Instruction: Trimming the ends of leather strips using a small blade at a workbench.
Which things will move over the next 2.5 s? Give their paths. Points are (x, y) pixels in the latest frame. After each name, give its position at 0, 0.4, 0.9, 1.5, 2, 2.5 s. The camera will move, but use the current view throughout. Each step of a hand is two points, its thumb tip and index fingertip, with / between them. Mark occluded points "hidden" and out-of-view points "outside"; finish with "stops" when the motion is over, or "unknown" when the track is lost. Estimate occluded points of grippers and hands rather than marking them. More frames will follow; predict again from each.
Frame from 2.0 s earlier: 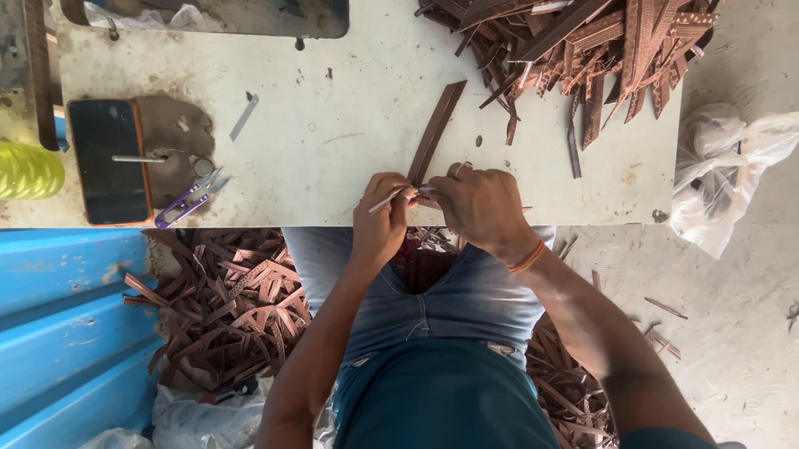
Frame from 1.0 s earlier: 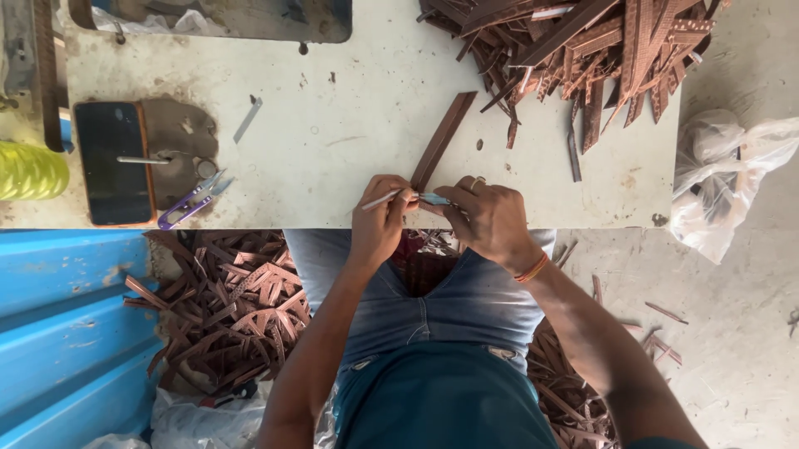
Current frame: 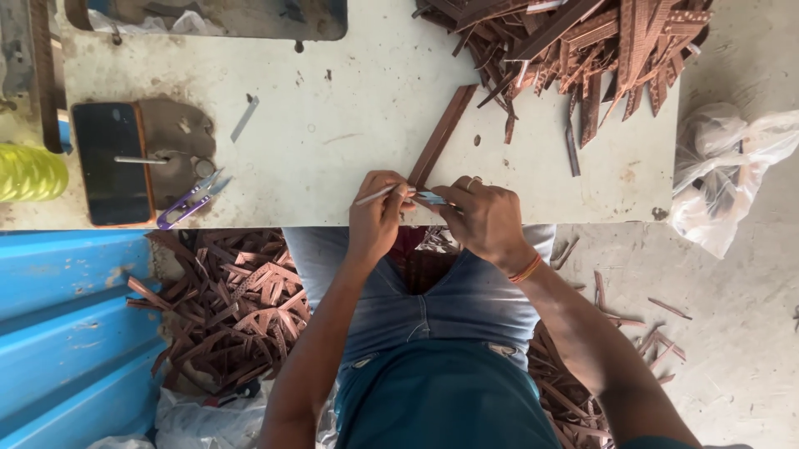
green-handled thread snips: (437, 200) (440, 196) (434, 194) (465, 199) (437, 192) (431, 190)
right hand: (434, 204)/(435, 193) (436, 202)/(439, 192) (435, 200)/(434, 190) (447, 205)/(465, 181) (430, 198)/(435, 184) (419, 192)/(429, 185)

